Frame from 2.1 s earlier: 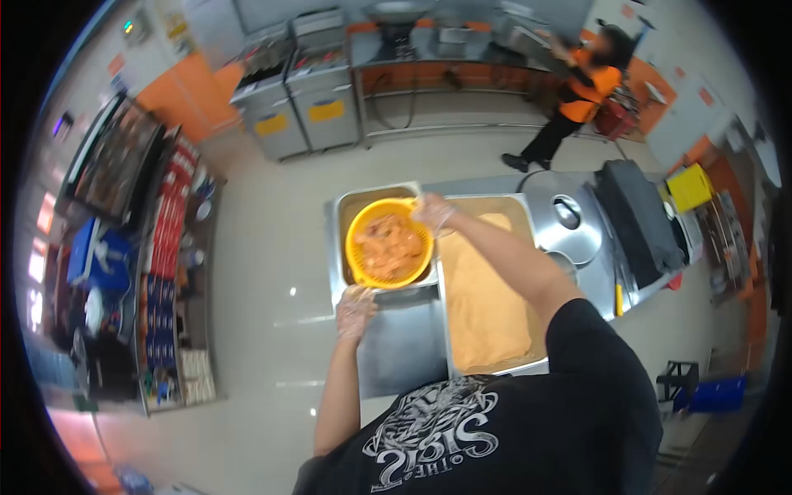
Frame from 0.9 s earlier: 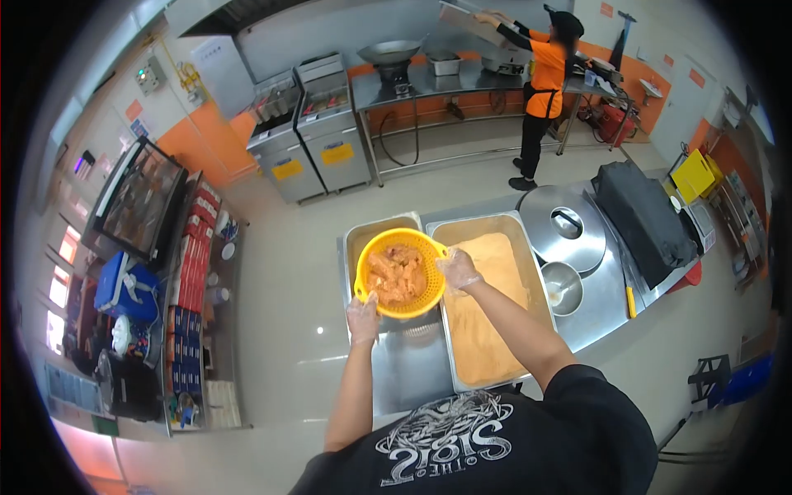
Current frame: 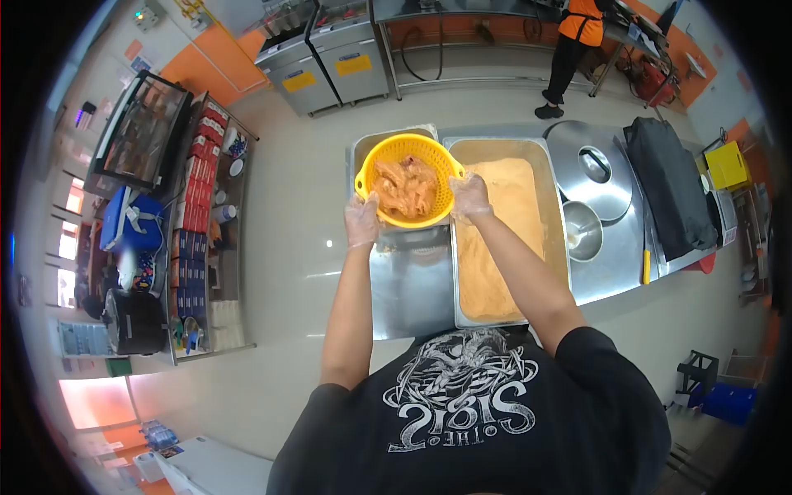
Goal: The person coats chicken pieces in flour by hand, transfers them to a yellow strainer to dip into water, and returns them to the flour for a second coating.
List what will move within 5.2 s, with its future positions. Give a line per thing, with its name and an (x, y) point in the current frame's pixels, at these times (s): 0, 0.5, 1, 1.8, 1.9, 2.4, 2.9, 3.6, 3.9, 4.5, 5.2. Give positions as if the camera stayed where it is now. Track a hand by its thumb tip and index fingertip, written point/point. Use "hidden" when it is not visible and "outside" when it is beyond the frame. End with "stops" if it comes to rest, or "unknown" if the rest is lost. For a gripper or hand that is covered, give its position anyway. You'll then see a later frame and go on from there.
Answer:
yellow plastic strainer: (410, 182) (396, 164) (430, 168) (500, 196) (500, 191) (460, 169) (388, 187) (391, 195) stops
batch of raw chicken pieces: (406, 187) (400, 168) (434, 168) (520, 229) (517, 236) (516, 248) (516, 248) (516, 248) (516, 248) (516, 248) (515, 271)
left hand: (375, 190)/(375, 193) (358, 168)/(358, 177) (404, 182)/(402, 183) (475, 222)/(468, 220) (475, 218)/(468, 217) (444, 197)/(443, 197) (398, 206)/(395, 204) (446, 261)/(428, 256) (471, 258)/(457, 248) (497, 215)/(484, 216) (504, 253)/(490, 251)
right hand: (449, 178)/(451, 180) (444, 166)/(448, 166) (477, 162)/(475, 160) (546, 200)/(545, 186) (546, 196)/(545, 182) (530, 169)/(524, 159) (476, 196)/(473, 197) (485, 211)/(485, 205) (466, 198)/(457, 190) (513, 223)/(506, 222) (494, 197)/(494, 197)

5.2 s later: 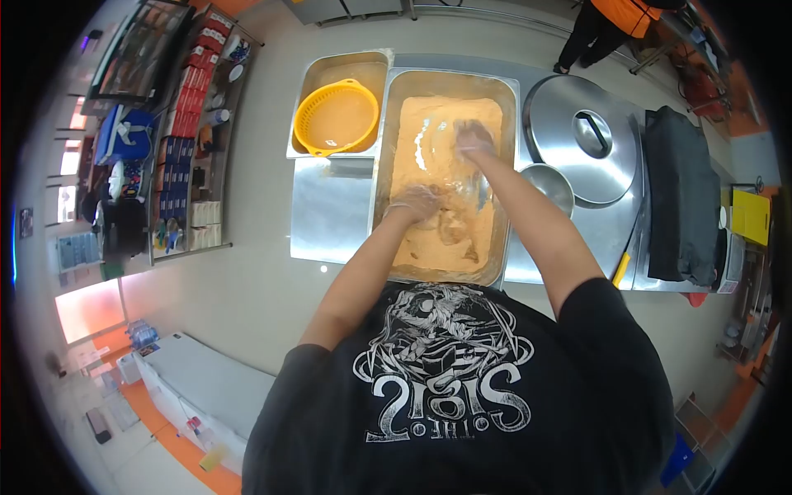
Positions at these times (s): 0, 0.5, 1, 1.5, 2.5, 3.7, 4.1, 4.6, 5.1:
batch of raw chicken pieces: (448, 223) (445, 217) (445, 231) (430, 229) (438, 224) (429, 206) (437, 227) (430, 225) (435, 209)
left hand: (444, 200)/(434, 193) (421, 177)/(414, 181) (440, 182)/(425, 182) (429, 197)/(422, 197) (435, 193)/(422, 185) (422, 226)/(411, 212) (442, 184)/(426, 176) (432, 191)/(424, 201) (428, 214)/(418, 209)
right hand: (453, 136)/(456, 136) (421, 178)/(418, 178) (462, 203)/(468, 198) (445, 221)/(452, 206) (461, 215)/(464, 206) (437, 195)/(447, 181) (456, 229)/(464, 227) (436, 199)/(434, 204) (446, 198)/(463, 185)

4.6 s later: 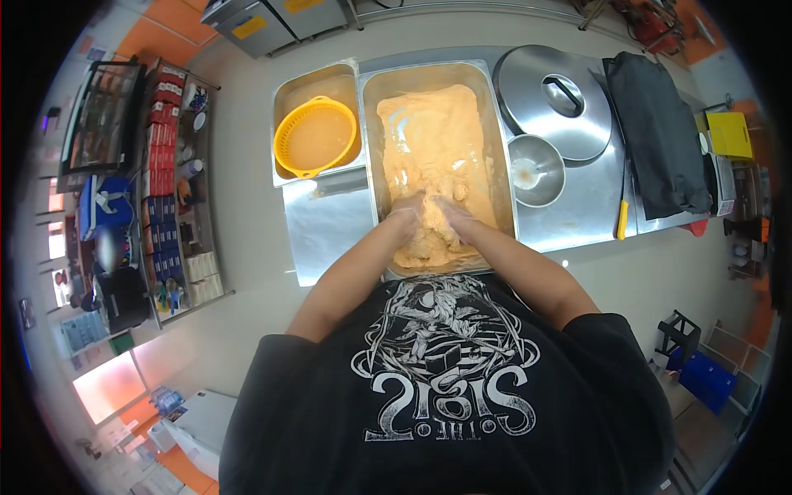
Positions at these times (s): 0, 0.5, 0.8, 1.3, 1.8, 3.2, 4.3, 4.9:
batch of raw chicken pieces: (433, 220) (436, 203) (437, 223) (446, 222) (437, 218) (439, 229) (425, 215) (431, 236)
left hand: (426, 186)/(420, 199) (428, 209)/(417, 208) (433, 198)/(415, 195) (439, 212)/(426, 209) (427, 202)/(424, 205) (428, 192)/(416, 194) (428, 182)/(410, 179) (432, 200)/(417, 205)
right hand: (432, 193)/(430, 200) (443, 189)/(455, 173) (435, 196)/(430, 176) (461, 212)/(462, 203) (430, 210)/(422, 214) (456, 221)/(456, 212) (445, 206)/(445, 198) (438, 213)/(433, 218)

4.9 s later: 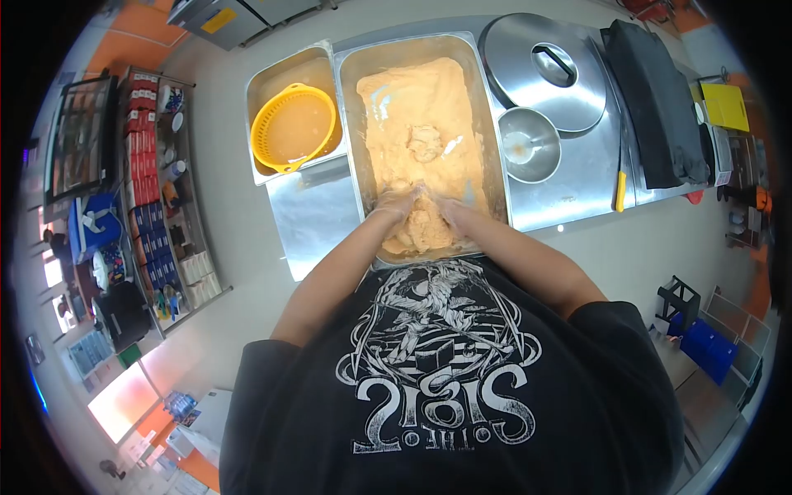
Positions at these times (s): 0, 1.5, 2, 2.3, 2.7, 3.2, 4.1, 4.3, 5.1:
batch of raw chicken pieces: (423, 218) (431, 211) (428, 191) (429, 191) (417, 204) (425, 209) (425, 178) (408, 208) (420, 206)
left hand: (422, 182)/(407, 186) (421, 172)/(406, 175) (418, 166)/(408, 168) (414, 185)/(398, 178) (414, 149)/(395, 145) (420, 173)/(415, 184) (411, 197)/(395, 192) (406, 161)/(390, 160) (425, 190)/(402, 196)
right hand: (429, 193)/(424, 198) (441, 195)/(439, 187) (430, 167)/(446, 168) (437, 155)/(448, 146) (421, 175)/(420, 171) (434, 200)/(432, 194) (416, 139)/(419, 128) (416, 195)/(425, 187) (420, 191)/(419, 203)

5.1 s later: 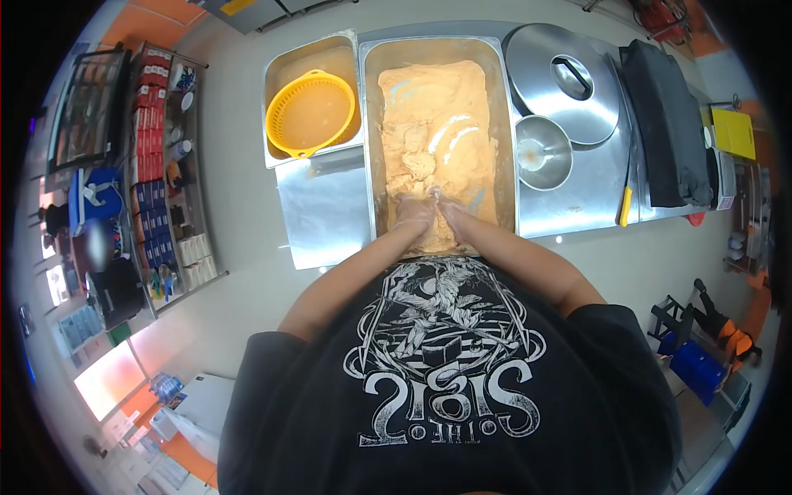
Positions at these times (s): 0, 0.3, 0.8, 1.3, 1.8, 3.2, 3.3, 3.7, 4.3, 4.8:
batch of raw chicken pieces: (431, 204) (439, 197) (429, 198) (445, 209) (435, 203) (440, 174) (441, 176) (436, 207) (436, 197) (439, 179)
left hand: (437, 188)/(413, 192) (436, 180)/(421, 190) (420, 144)/(402, 148) (439, 159)/(426, 157) (432, 163)/(415, 171) (436, 194)/(415, 182) (438, 198)/(417, 184) (434, 155)/(415, 144) (425, 165)/(417, 174) (433, 185)/(408, 163)
right hand: (432, 189)/(429, 201) (447, 167)/(462, 169) (416, 154)/(420, 146) (460, 179)/(469, 175) (447, 193)/(451, 177) (453, 149)/(468, 137) (455, 150)/(465, 140) (454, 184)/(450, 175) (434, 179)/(441, 177) (457, 156)/(468, 145)

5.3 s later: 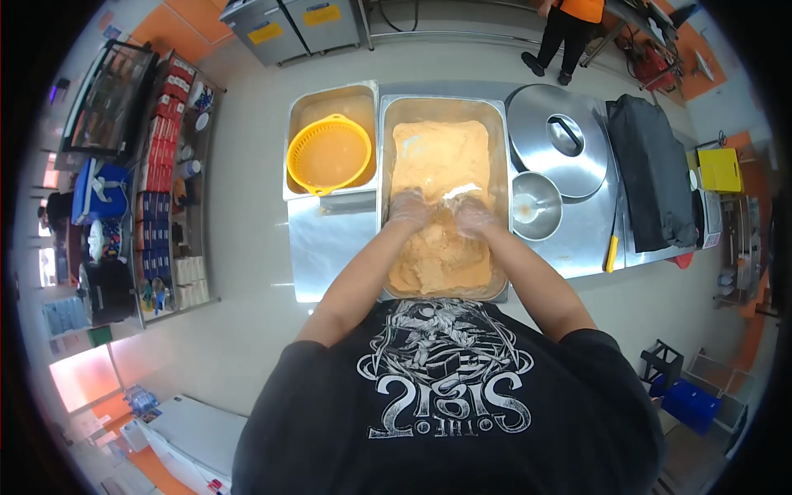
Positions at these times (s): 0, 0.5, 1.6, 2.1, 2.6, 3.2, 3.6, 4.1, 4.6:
batch of raw chicken pieces: (438, 251) (433, 267) (436, 248) (433, 253) (443, 232) (436, 241) (434, 238) (441, 218) (438, 252)
left hand: (437, 196)/(417, 192) (441, 224)/(432, 237) (434, 202)/(415, 201) (433, 223)/(426, 231) (425, 234)/(412, 218) (432, 208)/(422, 208) (424, 214)/(417, 217) (432, 220)/(417, 212) (448, 203)/(427, 201)
right hand: (451, 218)/(447, 214) (437, 240)/(440, 244) (465, 235)/(468, 237) (441, 242)/(440, 240) (463, 220)/(470, 209) (448, 259)/(449, 249) (447, 221)/(449, 228) (452, 195)/(451, 185) (454, 218)/(460, 211)

